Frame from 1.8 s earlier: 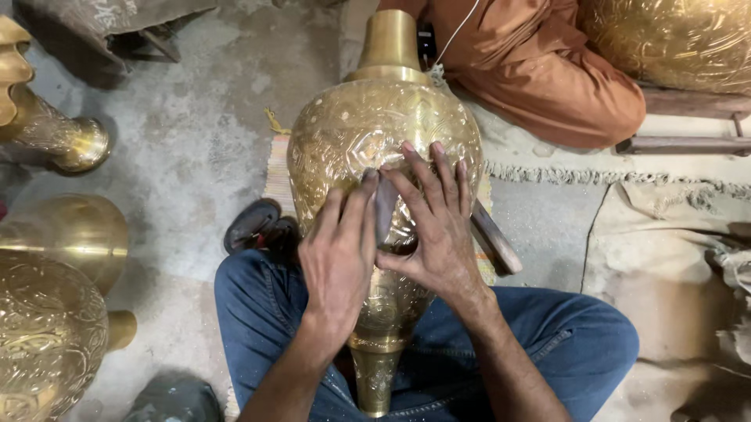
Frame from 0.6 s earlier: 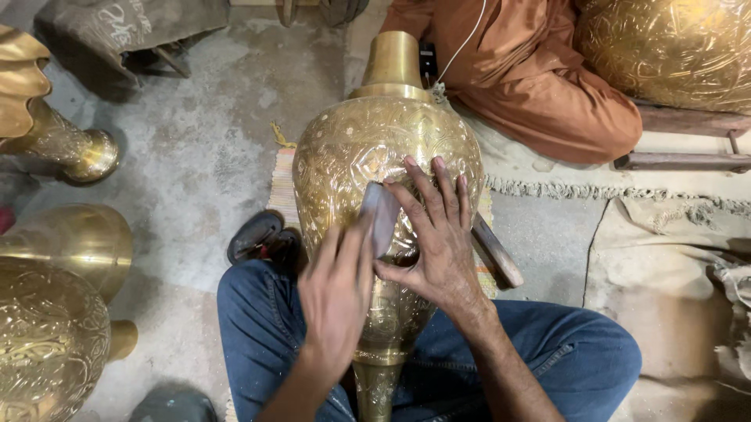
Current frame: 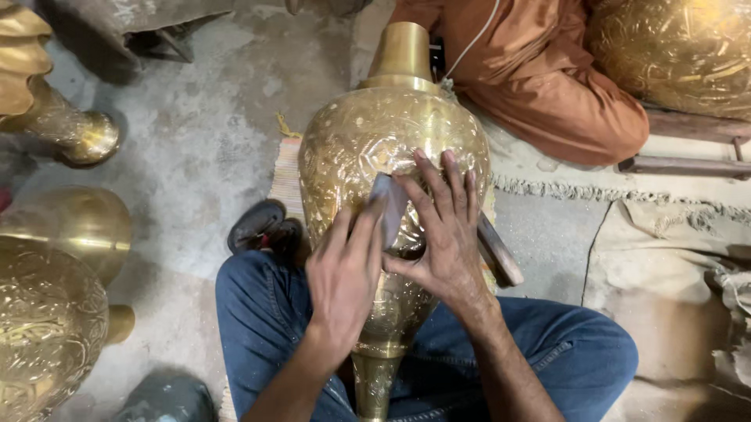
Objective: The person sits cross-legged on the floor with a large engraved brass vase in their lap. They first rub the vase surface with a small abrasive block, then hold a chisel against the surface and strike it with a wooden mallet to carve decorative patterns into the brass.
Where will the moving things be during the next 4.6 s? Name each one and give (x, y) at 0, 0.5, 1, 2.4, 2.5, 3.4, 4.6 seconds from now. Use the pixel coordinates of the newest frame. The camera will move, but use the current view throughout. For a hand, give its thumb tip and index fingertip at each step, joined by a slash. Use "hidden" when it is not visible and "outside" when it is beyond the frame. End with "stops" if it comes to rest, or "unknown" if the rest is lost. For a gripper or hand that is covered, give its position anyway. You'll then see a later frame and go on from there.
grey abrasive block: (390, 210) (393, 206) (390, 202) (384, 207) (380, 205) (376, 201) (383, 197)
small dark steel chisel: (378, 186) (381, 178) hidden (368, 178) (367, 183) (352, 224) hidden
left hand: (375, 232)/(374, 208) (373, 218)/(374, 194) (370, 230)/(369, 204) (359, 230)/(360, 203) (357, 228)/(357, 201) (352, 224)/(345, 218) (358, 209)/(350, 199)
right hand: (369, 265)/(402, 177) (368, 261)/(403, 171) (372, 258)/(406, 165) (358, 261)/(396, 169) (359, 262)/(394, 169) (356, 253)/(393, 160) (358, 256)/(399, 158)

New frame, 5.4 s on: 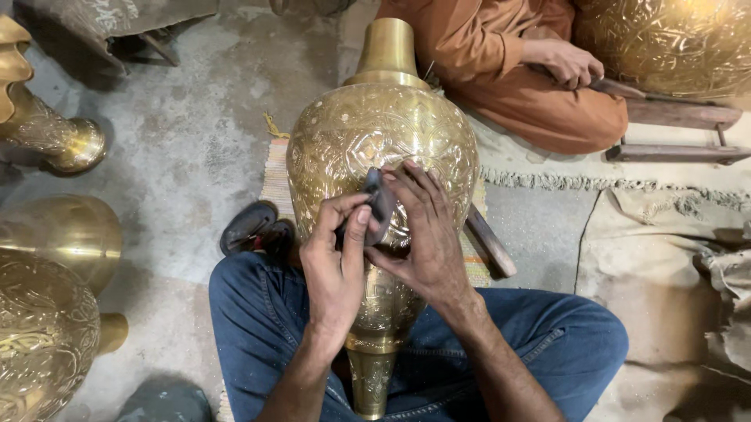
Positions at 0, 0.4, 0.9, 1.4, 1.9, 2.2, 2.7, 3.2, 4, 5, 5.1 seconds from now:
small dark steel chisel: (358, 209) (351, 216) (365, 210) (365, 208) (360, 221) (367, 204) (368, 203) (371, 202) (371, 204) (354, 220) (353, 219)
left hand: (363, 214)/(363, 201) (363, 211)/(365, 204) (365, 210)/(375, 207) (369, 208)/(375, 201) (379, 219)/(380, 205) (372, 205)/(380, 196) (372, 205)/(378, 194) (377, 206)/(382, 196) (376, 206)/(384, 197) (379, 211)/(375, 192) (379, 211)/(373, 193)
right hand: (364, 248)/(391, 177) (380, 230)/(404, 174) (385, 211)/(383, 194) (389, 206)/(385, 193) (400, 197)/(395, 194) (397, 196)/(389, 185) stops

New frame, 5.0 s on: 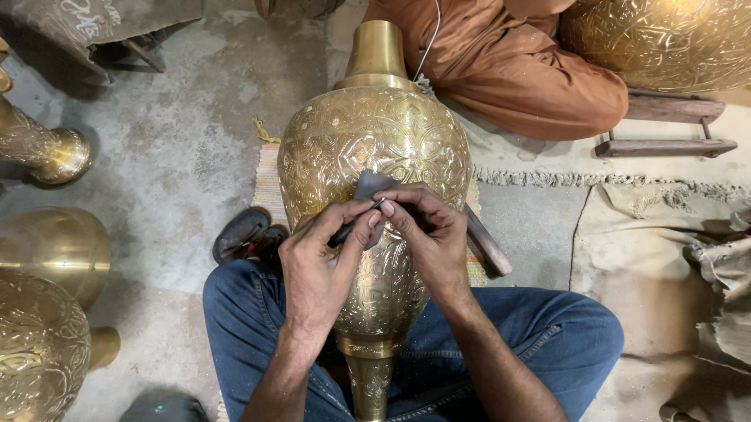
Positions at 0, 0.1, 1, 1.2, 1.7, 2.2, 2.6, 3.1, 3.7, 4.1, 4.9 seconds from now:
grey abrasive block: (372, 202) (372, 202) (372, 202) (372, 202) (363, 209) (369, 213) (369, 216) stops
small dark steel chisel: (349, 229) (348, 228) (352, 219) (351, 219) (327, 242) (348, 223) (347, 224) (358, 208) (361, 200) (363, 195) hidden
left hand: (372, 219)/(368, 202) (373, 220)/(366, 202) (368, 221)/(364, 204) (369, 220)/(365, 204) (334, 234)/(335, 213) (347, 252)/(345, 225) (344, 263)/(344, 231) (351, 248)/(356, 214) (355, 245)/(355, 217) (360, 233)/(358, 208) (355, 238)/(354, 211)
right hand: (387, 209)/(382, 197) (388, 210)/(381, 198) (388, 210)/(381, 199) (388, 210)/(382, 200) (359, 237)/(368, 194) (357, 259)/(377, 184) (357, 271)/(377, 182) (355, 263)/(378, 181) (357, 265)/(379, 181) (361, 263)/(380, 183) (361, 258)/(393, 182)

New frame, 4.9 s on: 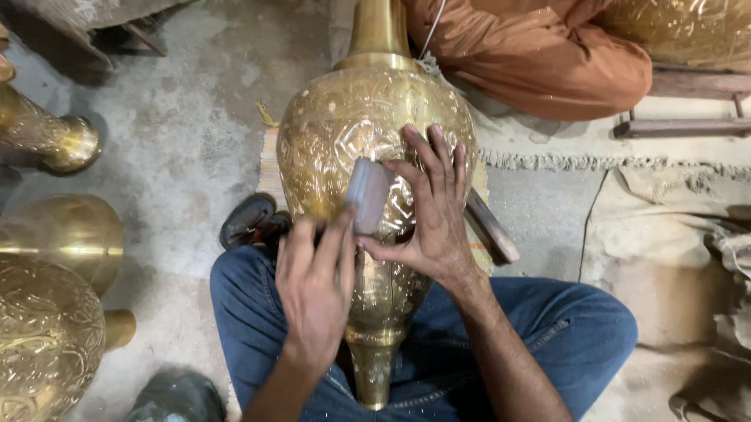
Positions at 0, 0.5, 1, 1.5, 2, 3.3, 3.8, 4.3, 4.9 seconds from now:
small dark steel chisel: hidden hidden hidden (342, 209) hidden hidden hidden (347, 159) (346, 160)
left hand: (350, 219)/(348, 191) (350, 214)/(347, 187) (349, 210)/(349, 184) (339, 212)/(338, 190) (343, 205)/(340, 179) (341, 213)/(341, 189) (341, 215)/(337, 191) (340, 204)/(337, 181) (338, 215)/(337, 191)

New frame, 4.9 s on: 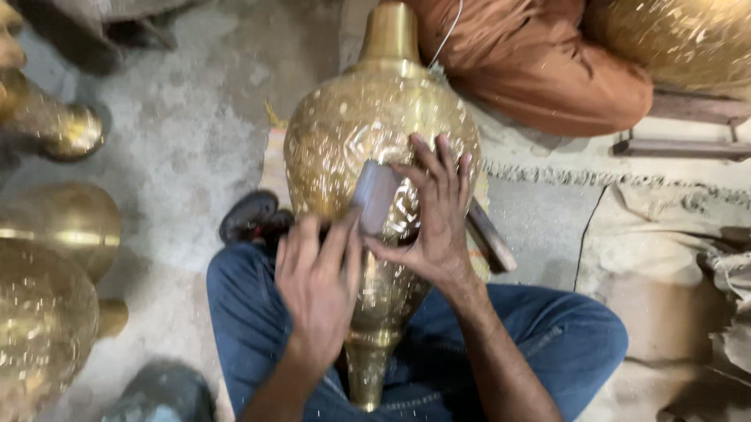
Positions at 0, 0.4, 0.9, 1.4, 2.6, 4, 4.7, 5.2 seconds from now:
left hand: (354, 222)/(355, 197) (355, 223)/(353, 199) (353, 207)/(351, 184) (349, 217)/(351, 193) (347, 215)/(347, 192) (347, 201)/(344, 176) (341, 210)/(339, 188) (343, 206)/(342, 185)
right hand: (358, 241)/(398, 164) (359, 237)/(395, 164) (355, 236)/(391, 163) (353, 235)/(390, 161) (352, 237)/(390, 162) (347, 237)/(382, 162) stops

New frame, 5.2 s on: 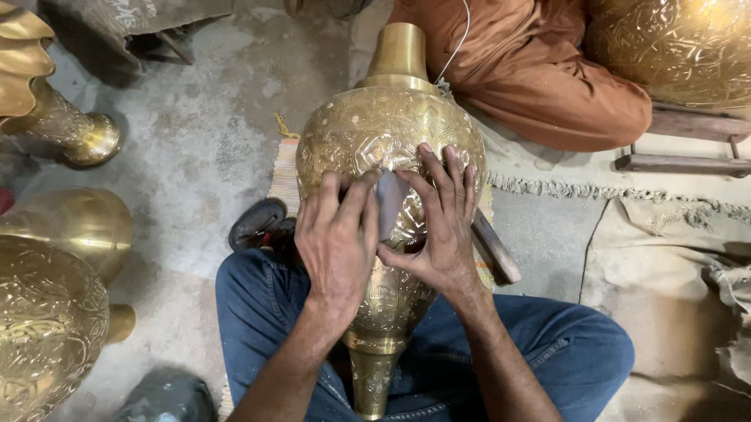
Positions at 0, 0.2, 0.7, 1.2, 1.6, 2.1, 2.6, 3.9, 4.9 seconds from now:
small dark steel chisel: (375, 172) (364, 221) hidden hidden hidden hidden (361, 228) hidden (362, 226)
left hand: (367, 213)/(366, 191) (364, 227)/(363, 205) (361, 228)/(362, 206) (366, 215)/(366, 190) (367, 220)/(368, 196) (365, 226)/(363, 205) (360, 234)/(359, 211) (362, 234)/(362, 212) (362, 230)/(362, 204)

